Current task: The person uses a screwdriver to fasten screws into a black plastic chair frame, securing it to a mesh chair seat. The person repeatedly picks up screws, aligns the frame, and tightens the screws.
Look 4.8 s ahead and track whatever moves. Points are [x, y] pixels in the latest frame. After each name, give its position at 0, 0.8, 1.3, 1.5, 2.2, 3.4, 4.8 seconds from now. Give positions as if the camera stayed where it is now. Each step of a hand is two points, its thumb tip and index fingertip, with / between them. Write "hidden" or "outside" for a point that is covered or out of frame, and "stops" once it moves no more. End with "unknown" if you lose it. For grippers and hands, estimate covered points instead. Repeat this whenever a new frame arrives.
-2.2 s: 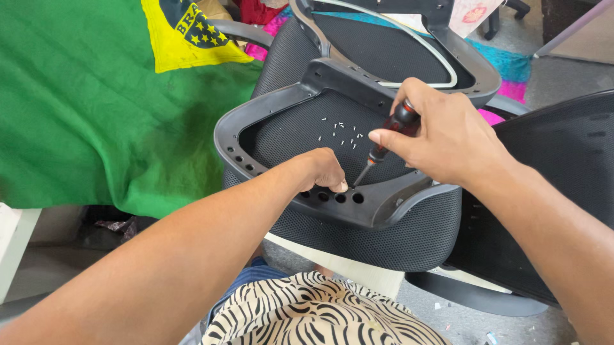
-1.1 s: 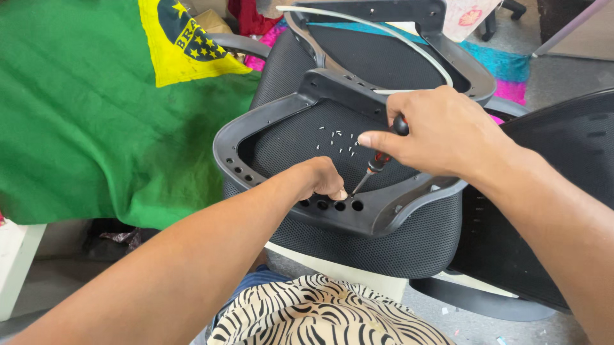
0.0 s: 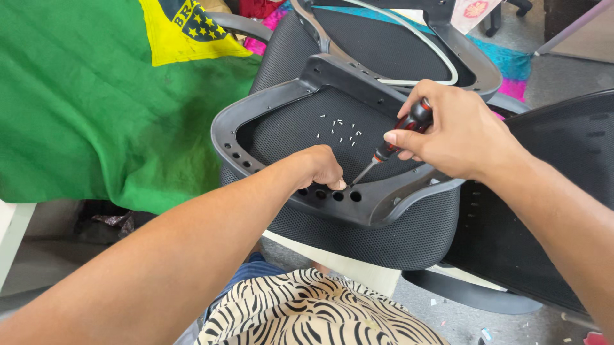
red and black screwdriver: [393, 142] [374, 138] [360, 153] stops
black plastic armrest frame: [349, 142] [348, 138] [349, 141] [353, 142] [340, 143] stops
small silver screw: hidden hidden hidden [354, 143] [428, 151] [407, 175] [408, 177]
left hand: [344, 186]/[337, 178] [340, 192]/[341, 182] [348, 202]/[342, 184] [346, 206]/[339, 187] [370, 199]/[358, 187] [396, 179]/[387, 171] [405, 182]/[399, 176]
right hand: [389, 139]/[407, 122] [398, 137]/[402, 130] [367, 145]/[369, 140] [356, 149]/[359, 139] [431, 154]/[432, 150] [417, 176]/[410, 169] [415, 175]/[416, 169]

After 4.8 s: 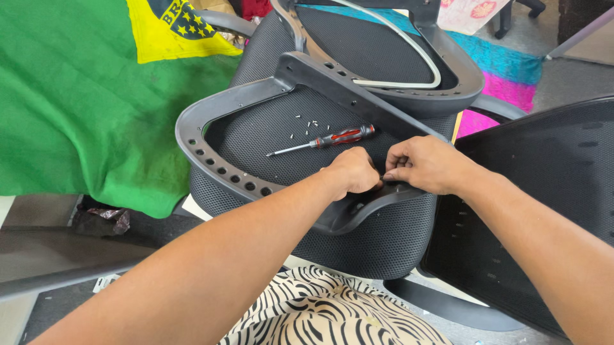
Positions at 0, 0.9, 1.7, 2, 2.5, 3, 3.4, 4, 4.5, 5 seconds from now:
red and black screwdriver: [328, 140] [328, 140] [328, 140] [328, 140] [336, 135] [410, 123] [422, 136] [453, 124] [456, 130] [446, 149]
left hand: [380, 184]/[376, 178] [384, 189]/[378, 180] [382, 189]/[377, 180] [380, 187]/[376, 175] [378, 187]/[378, 170] [395, 181]/[372, 175] [391, 176]/[373, 178] [380, 171]/[373, 173] [377, 174]/[374, 175] [375, 175]/[379, 173]
right hand: [389, 178]/[391, 171] [386, 183]/[391, 178] [390, 183]/[394, 180] [370, 155]/[359, 121] [370, 147]/[365, 124] [432, 149]/[437, 125] [449, 146]/[450, 134] [474, 103]/[475, 104] [473, 104]/[479, 103] [466, 126]/[473, 122]

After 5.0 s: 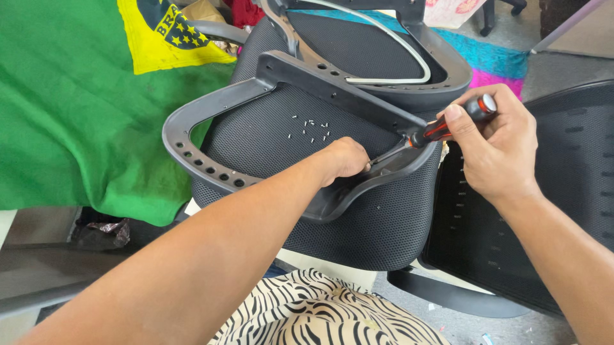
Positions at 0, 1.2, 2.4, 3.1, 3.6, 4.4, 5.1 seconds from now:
red and black screwdriver: [434, 130] [406, 135] [411, 128] [403, 124] [404, 131] [420, 137] [424, 134]
right hand: [452, 110]/[458, 107] [396, 122]/[418, 104] [408, 125]/[435, 94] [391, 108]/[433, 97] [400, 118]/[436, 102] [429, 134]/[453, 124] [422, 139]/[447, 109]

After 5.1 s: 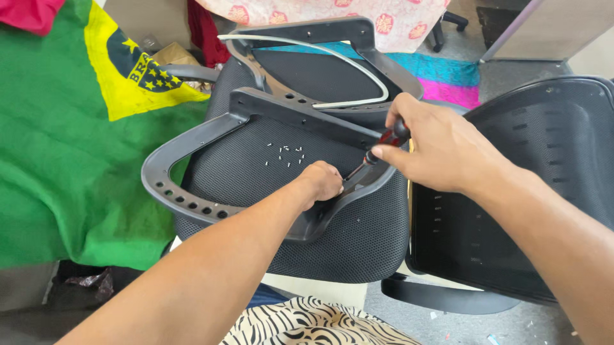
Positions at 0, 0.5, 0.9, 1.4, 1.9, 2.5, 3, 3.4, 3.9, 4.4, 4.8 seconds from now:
red and black screwdriver: [379, 149] [374, 149] [380, 150] [367, 139] [363, 136] [365, 137] [353, 146] [367, 161] [388, 160] [394, 153] [421, 137]
right hand: [377, 154]/[394, 126] [374, 152]/[393, 121] [379, 146]/[416, 135] [362, 152]/[377, 108] [368, 146]/[390, 120] [368, 136]/[397, 116] [377, 147]/[380, 125] [378, 153]/[389, 131] [368, 148]/[396, 131] [386, 132]/[411, 128] [429, 108]/[445, 110]

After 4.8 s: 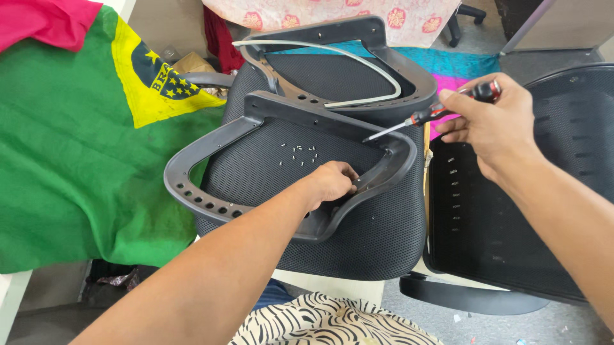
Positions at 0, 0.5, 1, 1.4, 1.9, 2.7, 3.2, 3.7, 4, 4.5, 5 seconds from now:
red and black screwdriver: [434, 113] [411, 130] [372, 155] [369, 145] [322, 185] [307, 185] stops
small silver screw: hidden hidden hidden hidden hidden [317, 155] [343, 167] [357, 174] [379, 175] [422, 162] hidden
left hand: [356, 189]/[361, 184] [359, 194]/[363, 187] [343, 211]/[347, 210] [283, 170]/[280, 160] [302, 168]/[290, 156] [318, 158]/[313, 160] [339, 160]/[335, 166] [355, 171]/[357, 178] [369, 174]/[368, 180] [381, 187]/[371, 177] [395, 184]/[371, 176]
right hand: [445, 92]/[462, 93] [427, 112]/[445, 102] [387, 143]/[397, 136] [400, 134]/[415, 128] [337, 178]/[352, 169] [377, 166]/[377, 161] [349, 167]/[344, 157] [364, 178]/[360, 172] [386, 179]/[382, 172] [425, 167]/[424, 163] [396, 173]/[394, 162]

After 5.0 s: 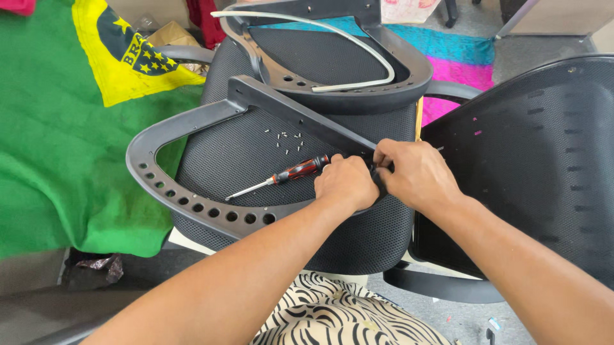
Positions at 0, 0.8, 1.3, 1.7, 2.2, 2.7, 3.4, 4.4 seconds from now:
left hand: [379, 183]/[355, 173] [378, 202]/[362, 185] [373, 202]/[364, 185] [374, 203]/[363, 185] [368, 205]/[364, 186] [366, 201]/[360, 186] [368, 200]/[361, 186] [370, 195]/[362, 185]
right hand: [381, 172]/[379, 160] [369, 176]/[371, 174] [370, 178]/[371, 179] [373, 178]/[373, 173] [379, 190]/[379, 188] [374, 191]/[379, 189] [377, 187]/[387, 195] [371, 187]/[378, 184]

